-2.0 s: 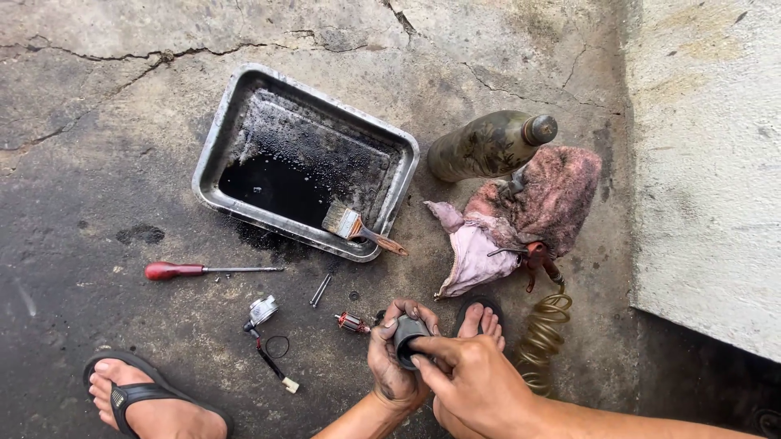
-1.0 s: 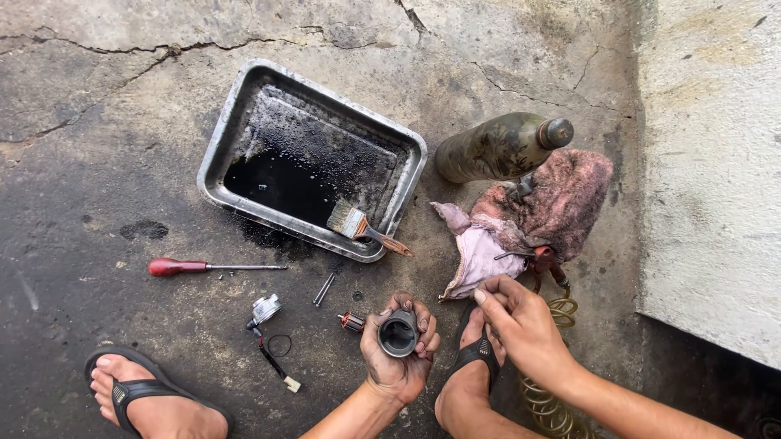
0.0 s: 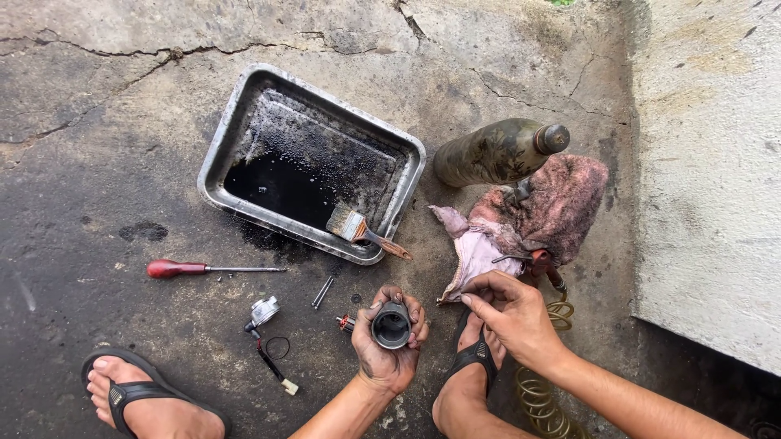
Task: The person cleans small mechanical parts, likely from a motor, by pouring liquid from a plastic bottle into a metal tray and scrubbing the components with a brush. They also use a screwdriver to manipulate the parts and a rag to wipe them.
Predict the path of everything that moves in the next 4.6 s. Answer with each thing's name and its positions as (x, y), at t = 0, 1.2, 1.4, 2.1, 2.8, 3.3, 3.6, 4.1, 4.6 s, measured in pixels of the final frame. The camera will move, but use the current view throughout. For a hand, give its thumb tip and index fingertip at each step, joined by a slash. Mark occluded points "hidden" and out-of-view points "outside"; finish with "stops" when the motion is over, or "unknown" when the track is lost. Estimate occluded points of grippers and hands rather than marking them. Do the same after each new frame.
cylindrical metal motor housing: (392, 326) (428, 334) (429, 332) (437, 333) (479, 316) (478, 327) (477, 327) (482, 323) (474, 324)
left hand: (376, 301)/(396, 301) (399, 330)/(413, 310) (403, 332)/(412, 309) (412, 331)/(426, 312) (447, 342)/(446, 331) (450, 358)/(474, 326) (466, 378)/(472, 349) (437, 345)/(487, 331) (484, 357)/(458, 297)
right hand: (468, 302)/(466, 292) (465, 295)/(470, 290) (462, 300)/(467, 293) (458, 312)/(452, 291) (488, 284)/(480, 265) (481, 294)/(471, 275) (480, 293)/(469, 273) (484, 287)/(469, 273) (480, 289)/(465, 279)

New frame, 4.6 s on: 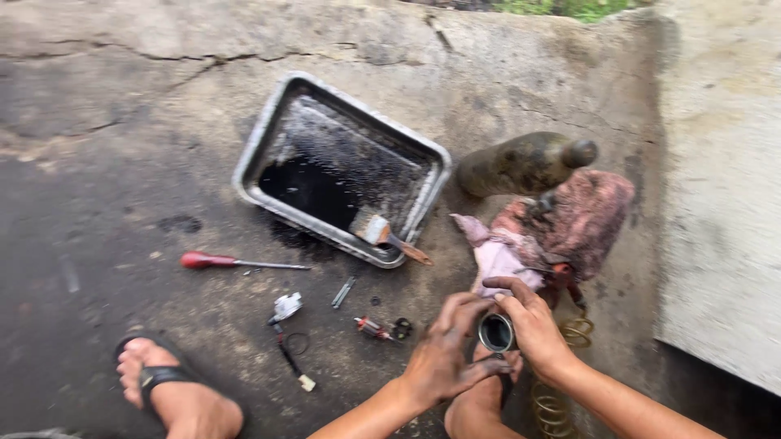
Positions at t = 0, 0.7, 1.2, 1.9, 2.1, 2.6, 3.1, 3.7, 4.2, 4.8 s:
cylindrical metal motor housing: (495, 330) (371, 332) (301, 333) (341, 331) stops
copper-wound motor armature: (372, 328) (372, 328) (372, 328) (386, 295) (391, 284) (403, 255) (391, 230) (396, 223) (399, 226) (399, 213)
dirty plastic bottle: (522, 165) (522, 165) (522, 165) (522, 165) (522, 165) (539, 148) (541, 205) (556, 241) (555, 241) (563, 245)
stained dark pink rag: (580, 219) (580, 219) (586, 211) (588, 213) (602, 214) (701, 234) stops
left hand: (505, 362)/(482, 301) (331, 323)/(328, 300) (345, 312)/(346, 307) (379, 319)/(393, 299) (382, 319)/(387, 306) (393, 261)/(401, 240) (383, 215)/(389, 201) (394, 218)/(391, 194) (391, 214)/(393, 194) (389, 210)/(391, 182)
right hand: (503, 296)/(488, 286) (549, 239)/(566, 218) (577, 220)/(587, 215) (575, 230)/(597, 212) (562, 218)/(612, 167) (511, 182)/(552, 132) (526, 237)/(537, 168) (527, 247)/(525, 202) (527, 251)/(525, 202) (538, 255)/(526, 204)

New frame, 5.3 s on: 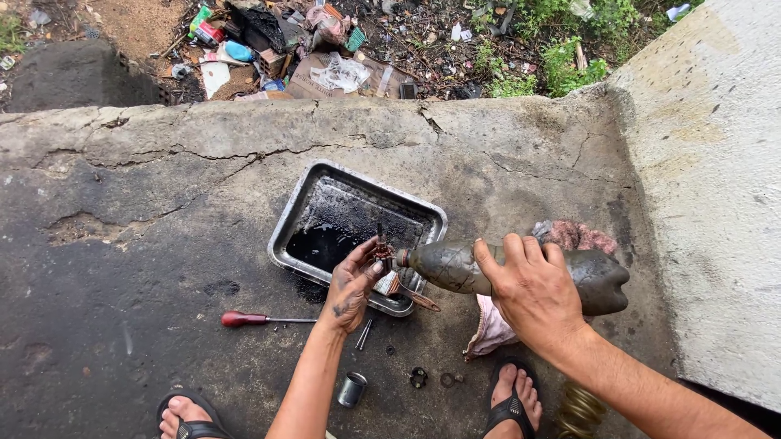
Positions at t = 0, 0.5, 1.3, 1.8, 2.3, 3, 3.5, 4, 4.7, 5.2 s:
copper-wound motor armature: (382, 254) (382, 258) (388, 271) (384, 258) (376, 257) (361, 257) (351, 254) (284, 241) (245, 253) (233, 265)
dirty plastic bottle: (516, 272) (518, 276) (522, 270) (518, 269) (556, 192) (543, 196) stops
red air blow gun with coiled hose: (560, 314) (560, 314) (560, 314) (560, 314) (560, 314) (560, 314) (554, 321) (458, 327) (304, 322) (297, 327)
left hand: (383, 266)/(379, 239) (376, 258)/(379, 237) (391, 276)/(381, 242) (386, 268)/(383, 244) (383, 266)/(377, 241) (361, 258)/(359, 239) (339, 253)/(343, 238) (263, 233)/(273, 222) (215, 242)/(236, 232) (200, 254)/(222, 240)
right hand: (497, 284)/(480, 241) (501, 289)/(481, 248) (502, 285)/(487, 237) (502, 287)/(482, 238) (530, 214)/(572, 177) (564, 240)/(597, 227) (559, 342)/(575, 313) (473, 357)/(451, 314) (323, 344)/(329, 321) (323, 346)/(324, 322)

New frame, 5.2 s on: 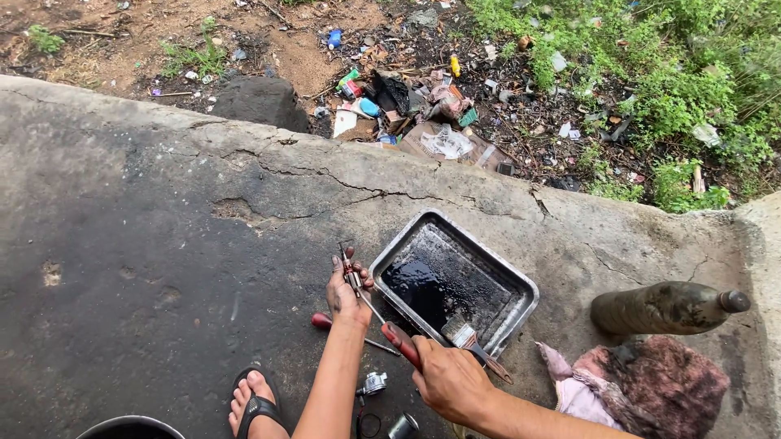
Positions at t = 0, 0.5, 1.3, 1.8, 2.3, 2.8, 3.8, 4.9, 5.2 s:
copper-wound motor armature: (353, 276) (351, 280) (351, 278) (358, 282) (364, 287) (357, 288) (357, 290) hidden hidden
red air blow gun with coiled hose: (403, 344) (403, 342) (404, 344) (402, 328) (402, 322) (409, 342) (414, 351) outside (674, 434)
left hand: (334, 257)/(351, 253) (334, 257)/(350, 255) (336, 256)/(351, 251) (343, 258)/(359, 255) (351, 260)/(362, 257) (343, 258)/(358, 255) (344, 260)/(361, 256) outside outside/(456, 434)
right hand: (417, 372)/(422, 350) (415, 374)/(420, 344) (419, 373)/(426, 353) (416, 354)/(425, 342) (417, 348)/(423, 335) (421, 371)/(427, 344) (428, 377)/(432, 351) outside/(703, 428) outside/(698, 422)

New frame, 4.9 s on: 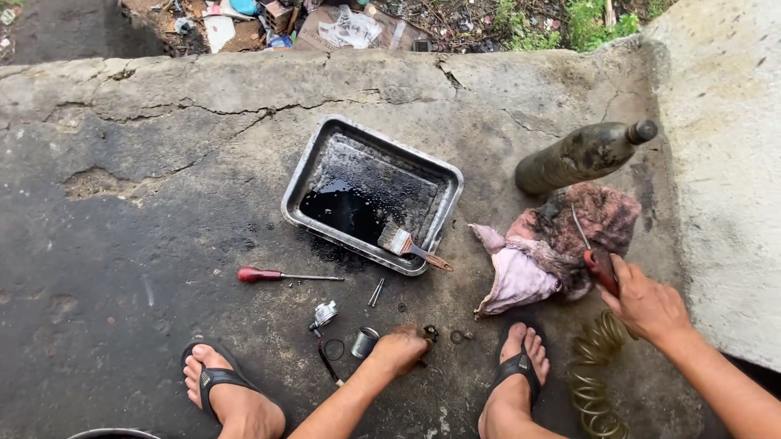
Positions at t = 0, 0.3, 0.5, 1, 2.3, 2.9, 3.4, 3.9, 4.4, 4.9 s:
red air blow gun with coiled hose: (603, 270) (591, 268) (579, 277) stops
silver motor end cap with wire and plug: (325, 313) (325, 313) (325, 312) (325, 310) (304, 391) (313, 383) (308, 381) (307, 383) (303, 376) (303, 378)
light pink cloth: (516, 274) (516, 274) (516, 274) (508, 270) (493, 275) stops
left hand: (411, 356)/(415, 349) (414, 339)/(412, 333) (358, 306)/(353, 285) (325, 328)/(323, 300) (314, 426)/(301, 368) (333, 408)/(313, 359) (326, 413)/(306, 361) (315, 421)/(310, 363) (307, 403)/(310, 359) (303, 399)/(313, 366)
right hand: (600, 294)/(614, 255) (583, 289)/(609, 251) (551, 292)/(553, 255) (522, 285)/(518, 279) (370, 348)/(367, 357) (331, 395)/(319, 371) (356, 403)/(329, 380) (361, 404)/(327, 385) (356, 397)/(315, 374) (353, 398)/(313, 373)

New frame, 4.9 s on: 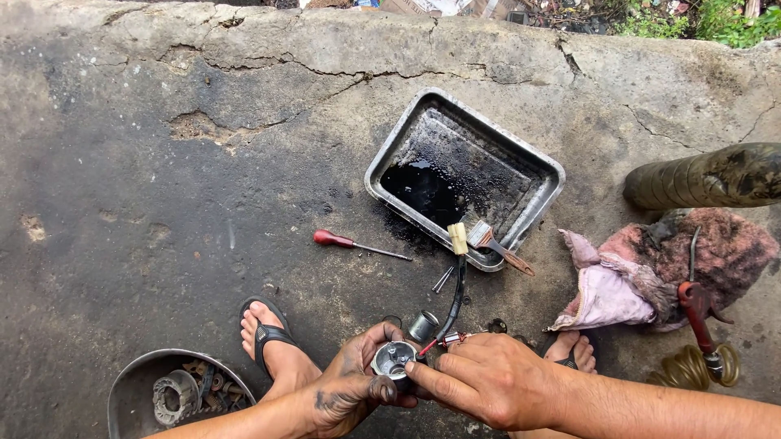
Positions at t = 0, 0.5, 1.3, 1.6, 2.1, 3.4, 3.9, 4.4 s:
left hand: (397, 384)/(400, 347) (403, 411)/(398, 344) (403, 407)/(395, 345) (403, 403)/(393, 344) (414, 406)/(402, 348) (397, 386)/(408, 345) stops
right hand: (446, 396)/(410, 363) (457, 404)/(417, 383) (469, 383)/(430, 375) (470, 384)/(432, 365) (447, 382)/(428, 360) (424, 382)/(419, 365) (425, 378)/(430, 364) (440, 359)/(431, 344)

